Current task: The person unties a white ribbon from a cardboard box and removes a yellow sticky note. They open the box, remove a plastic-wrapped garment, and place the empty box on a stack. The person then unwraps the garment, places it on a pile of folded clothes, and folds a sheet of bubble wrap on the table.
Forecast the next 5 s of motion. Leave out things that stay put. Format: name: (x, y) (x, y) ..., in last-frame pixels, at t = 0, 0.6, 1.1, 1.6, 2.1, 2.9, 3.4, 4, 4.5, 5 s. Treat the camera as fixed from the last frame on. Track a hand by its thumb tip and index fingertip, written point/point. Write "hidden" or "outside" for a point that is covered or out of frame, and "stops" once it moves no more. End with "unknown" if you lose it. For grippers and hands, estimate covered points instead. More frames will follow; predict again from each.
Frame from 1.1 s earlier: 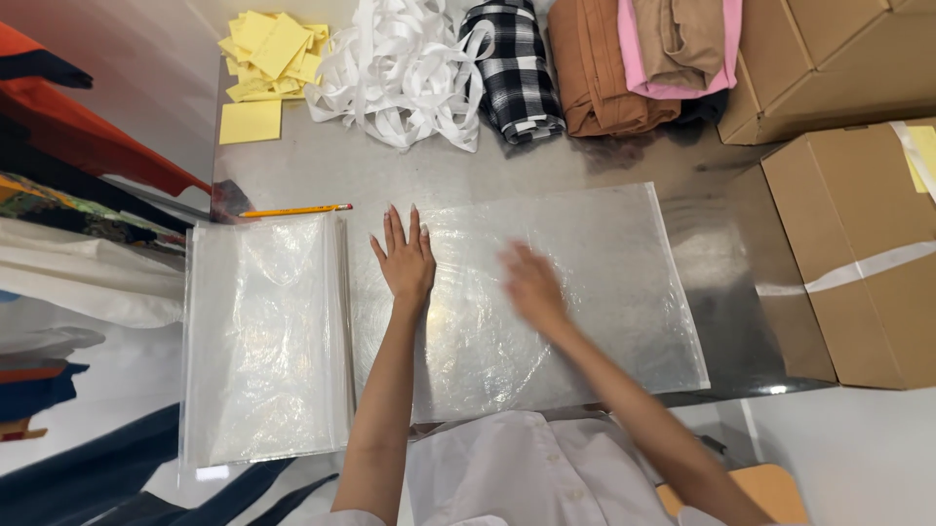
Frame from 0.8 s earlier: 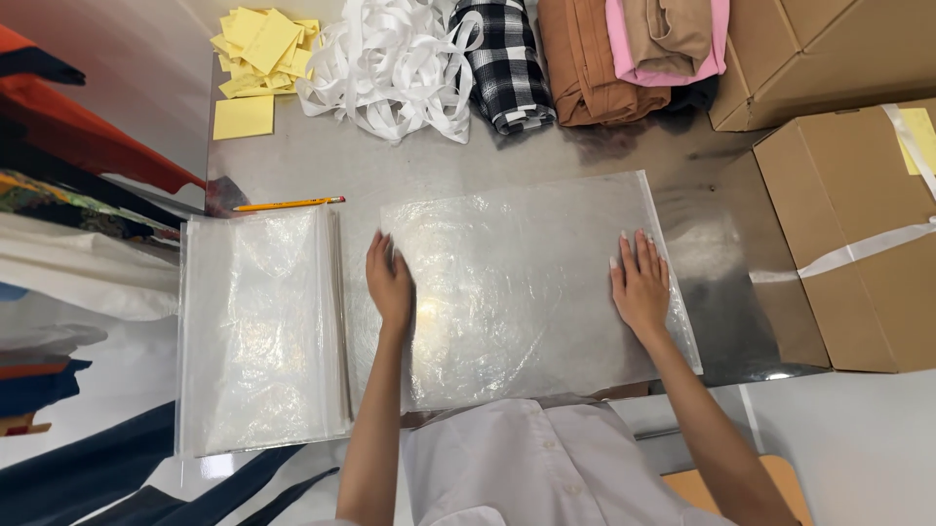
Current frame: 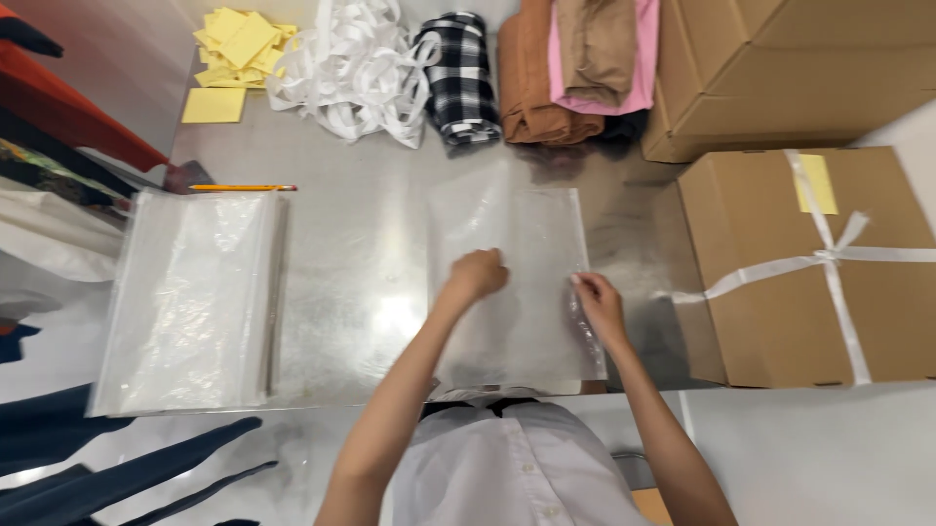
clear plastic bag: (512, 285) (522, 284) (523, 274) (523, 274) (523, 274) (523, 274) (523, 274) (523, 274) (517, 276) (281, 262)
left hand: (501, 271)/(494, 268) (506, 284)/(489, 255) (503, 281)/(482, 258) (513, 282)/(487, 257) (493, 202)/(480, 185) (504, 256)/(490, 232) (494, 258)/(482, 235) (510, 328)/(497, 296) (470, 278)/(460, 275) (207, 267)/(202, 263)
right hand: (575, 277)/(575, 273) (580, 278)/(580, 276) (530, 288)/(530, 262) (550, 229)/(560, 203) (549, 230)/(561, 205) (543, 197)/(552, 171) (520, 302)/(515, 273) (555, 315)/(553, 289) (556, 267)/(560, 262) (347, 247)/(351, 241)

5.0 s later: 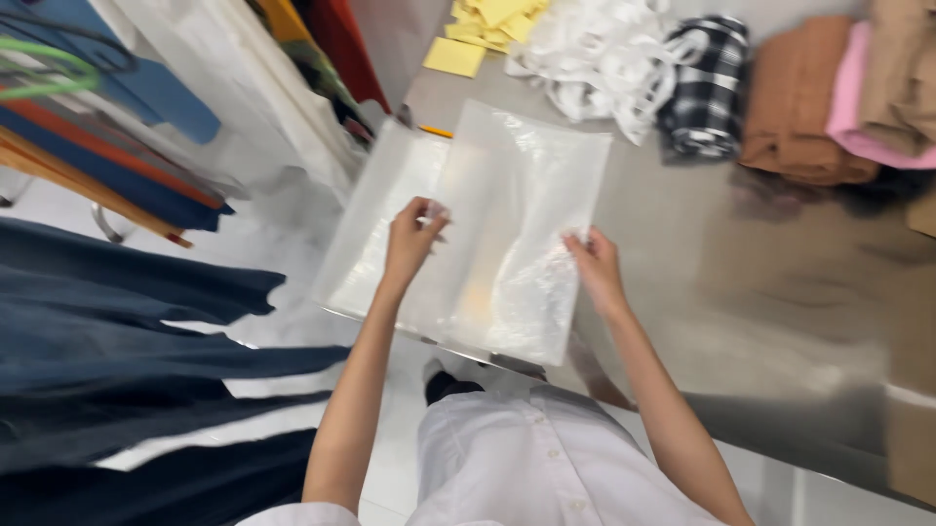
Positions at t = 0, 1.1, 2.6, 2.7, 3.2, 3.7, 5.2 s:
clear plastic bag: (507, 231) (409, 220) (400, 218) stops
left hand: (448, 216)/(442, 211) (373, 198)/(356, 169) (448, 174)/(455, 156) (430, 163)/(435, 145) (413, 149)/(411, 134) (409, 148)/(412, 133) (377, 204)/(364, 181)
right hand: (568, 236)/(568, 230) (467, 228)/(470, 236) (442, 183)/(456, 158) (441, 181)/(454, 156) (443, 183)/(456, 159) (432, 174)/(456, 153) (408, 262)/(417, 231)

